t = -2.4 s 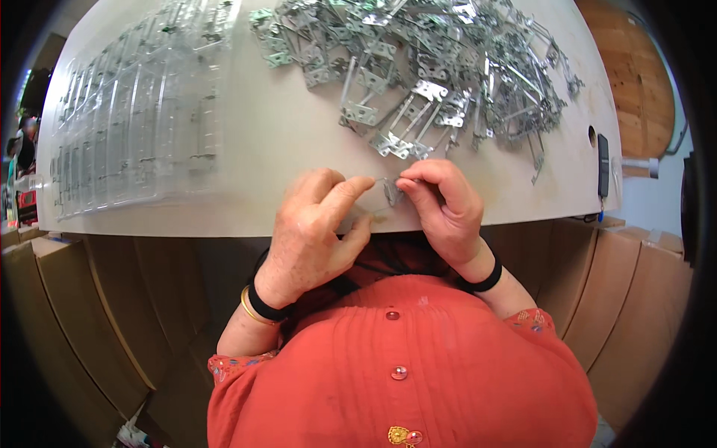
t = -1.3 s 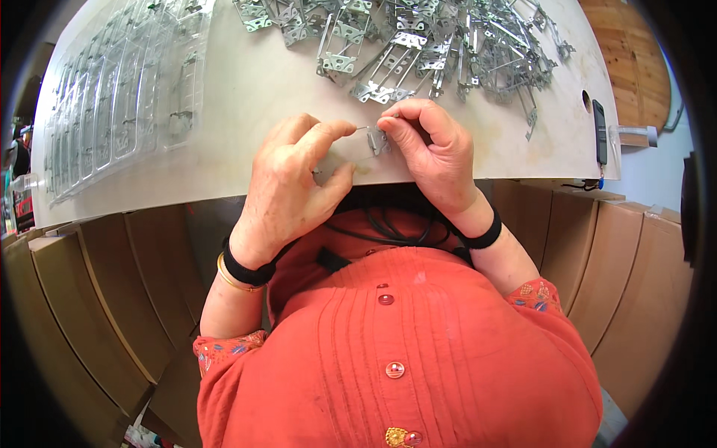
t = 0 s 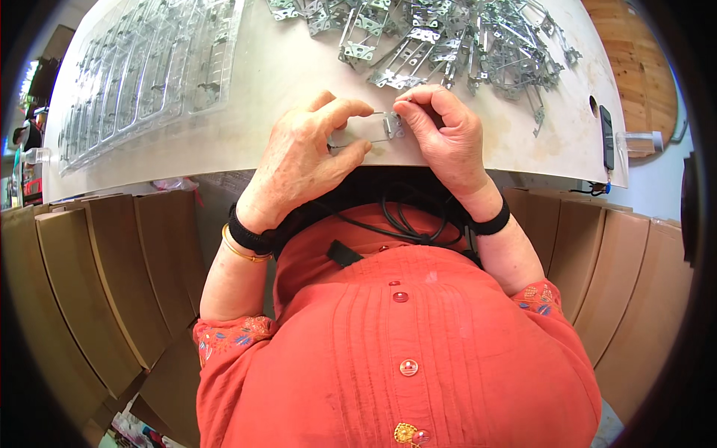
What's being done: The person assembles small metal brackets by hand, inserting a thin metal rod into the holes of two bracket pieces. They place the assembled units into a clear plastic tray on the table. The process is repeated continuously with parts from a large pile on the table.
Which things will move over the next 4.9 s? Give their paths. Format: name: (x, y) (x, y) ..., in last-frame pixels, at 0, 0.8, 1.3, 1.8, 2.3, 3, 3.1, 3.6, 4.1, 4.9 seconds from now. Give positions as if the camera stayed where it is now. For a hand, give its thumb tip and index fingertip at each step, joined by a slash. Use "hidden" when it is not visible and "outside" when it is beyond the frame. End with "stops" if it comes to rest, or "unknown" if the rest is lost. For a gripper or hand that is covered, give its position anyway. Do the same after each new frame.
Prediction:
metal bracket with two rails: (365, 130) (365, 132) (368, 133) (367, 130) (366, 129) (347, 114) (349, 114) (348, 114) (340, 113) (338, 105)
thin metal rod: (397, 112) (396, 113) (398, 113) (398, 111) (424, 102) (407, 95) (413, 108) (430, 139) stops
left hand: (359, 143)/(367, 112) (360, 146)/(367, 113) (360, 149)/(367, 115) (361, 148)/(367, 114) (363, 144)/(368, 111) (344, 133)/(343, 97) (345, 136)/(341, 95) (346, 138)/(335, 95) (349, 118)/(337, 118) (331, 119)/(319, 103)
right hand: (399, 107)/(403, 104) (402, 110)/(405, 104) (403, 110)/(405, 104) (404, 109)/(406, 103) (432, 93)/(431, 91) (416, 81)/(414, 81) (420, 96)/(418, 96) (437, 125)/(437, 126) (438, 129)/(440, 128) (439, 122)/(440, 124)

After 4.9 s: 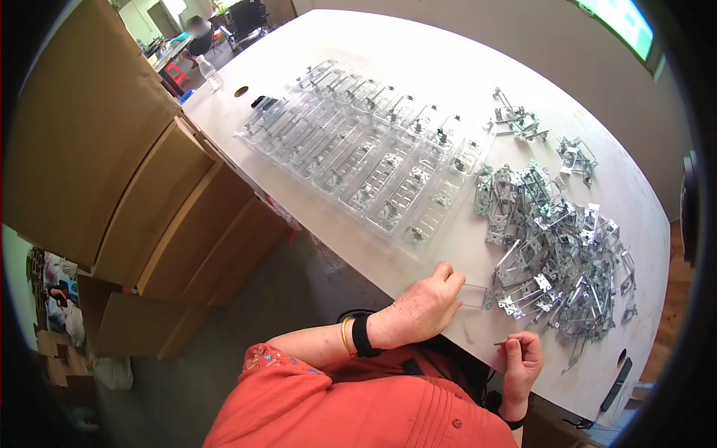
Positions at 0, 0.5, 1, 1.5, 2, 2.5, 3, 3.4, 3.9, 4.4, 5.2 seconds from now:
metal bracket with two rails: (468, 296) (465, 298) (363, 189) (259, 87) (255, 98) (281, 103) (285, 104) (286, 105) (268, 109) (264, 111) (271, 109)
left hand: (458, 300)/(459, 286) (449, 302)/(451, 294) (447, 294)/(445, 287) (248, 107)/(248, 109) (251, 115)/(250, 116) (278, 115)/(277, 115) (282, 119)/(282, 119) (279, 120)/(281, 115) (268, 132)/(273, 126) (263, 133)/(275, 126) (265, 125)/(271, 122)
right hand: (512, 339)/(511, 339) (509, 340)/(510, 339) (507, 338)/(509, 337) (511, 335)/(512, 335) (518, 332)/(518, 334) stops

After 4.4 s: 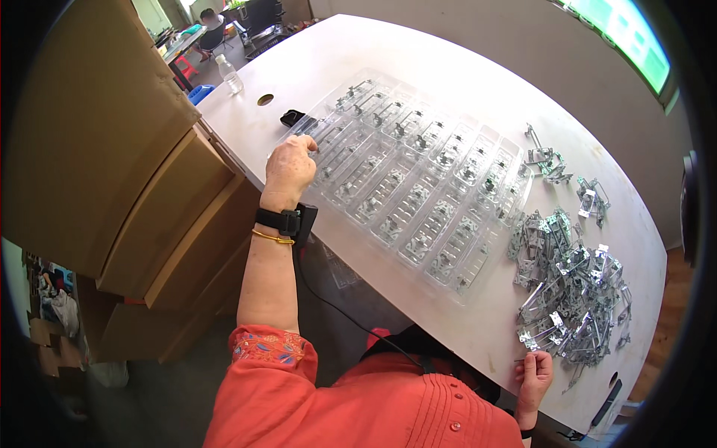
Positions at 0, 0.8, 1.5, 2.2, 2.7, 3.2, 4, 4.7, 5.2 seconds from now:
thin metal rod: (520, 361) (520, 361) (577, 386) (588, 374) (579, 367) (570, 360) (529, 363) stops
metal bracket with two rails: (536, 304) (536, 304) (536, 304) (536, 304) (536, 304) (536, 304) (528, 298) (525, 294) (521, 289)
left hand: (299, 155)/(311, 147) (304, 149)/(310, 145) (470, 316)/(479, 311) (498, 427)/(516, 415) (497, 425)/(507, 417) (508, 387)/(516, 376) (513, 313)/(523, 296) (509, 307)/(517, 288) (511, 297)/(517, 275)
right hand: (531, 354)/(529, 357) (528, 355)/(528, 358) (591, 386)/(585, 380) (605, 374)/(599, 368) (551, 354)/(560, 357) (564, 358)/(572, 358) (532, 363)/(534, 362) stops

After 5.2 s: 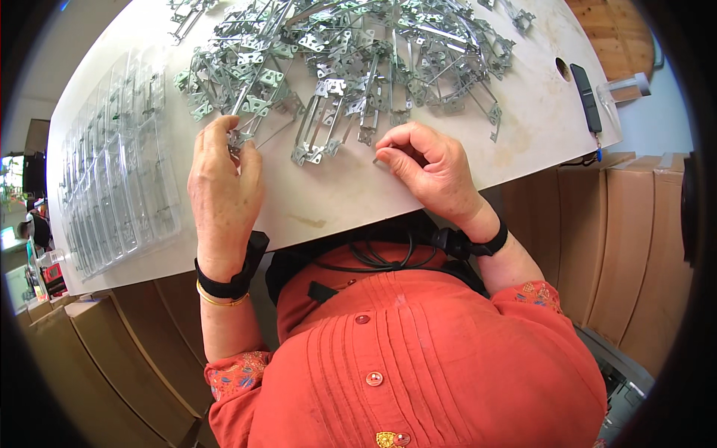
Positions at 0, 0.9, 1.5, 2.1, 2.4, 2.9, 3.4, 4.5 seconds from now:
metal bracket with two rails: (249, 121) (232, 137) (223, 118) (327, 201) (315, 194) (317, 204) (315, 189) (320, 203)
metal bracket with perforated end plates: hidden hidden (256, 108) (257, 137) stops
left hand: (250, 141)/(231, 118) (249, 147)/(222, 140) (236, 137)/(225, 139) (306, 205)/(311, 190) (288, 197)/(281, 175) (295, 191)/(262, 151) (291, 174)/(253, 131) (312, 220)/(310, 202)

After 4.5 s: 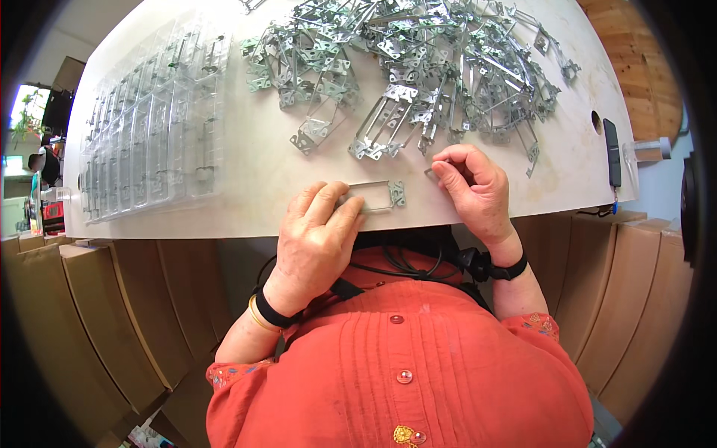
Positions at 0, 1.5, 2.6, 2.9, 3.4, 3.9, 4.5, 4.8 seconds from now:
thin metal rod: (430, 170) (429, 171) (429, 180) (424, 182) (425, 182) (438, 183) stops
metal bracket with two rails: (370, 197) (368, 197) (380, 198) (383, 197) (386, 196) stops
left hand: (354, 213)/(358, 194) (364, 225)/(360, 185) (363, 193)/(367, 179) (365, 192)/(371, 173) (367, 192)/(373, 174) (383, 209)/(389, 178) (385, 204)/(387, 171) (384, 202)/(386, 169)
right hand: (436, 166)/(439, 164) (437, 166)/(438, 160) (426, 184)/(432, 176) (419, 187)/(427, 177) (420, 186)/(425, 177) (435, 187)/(435, 177) (438, 180)/(437, 173) (440, 182)/(434, 174)

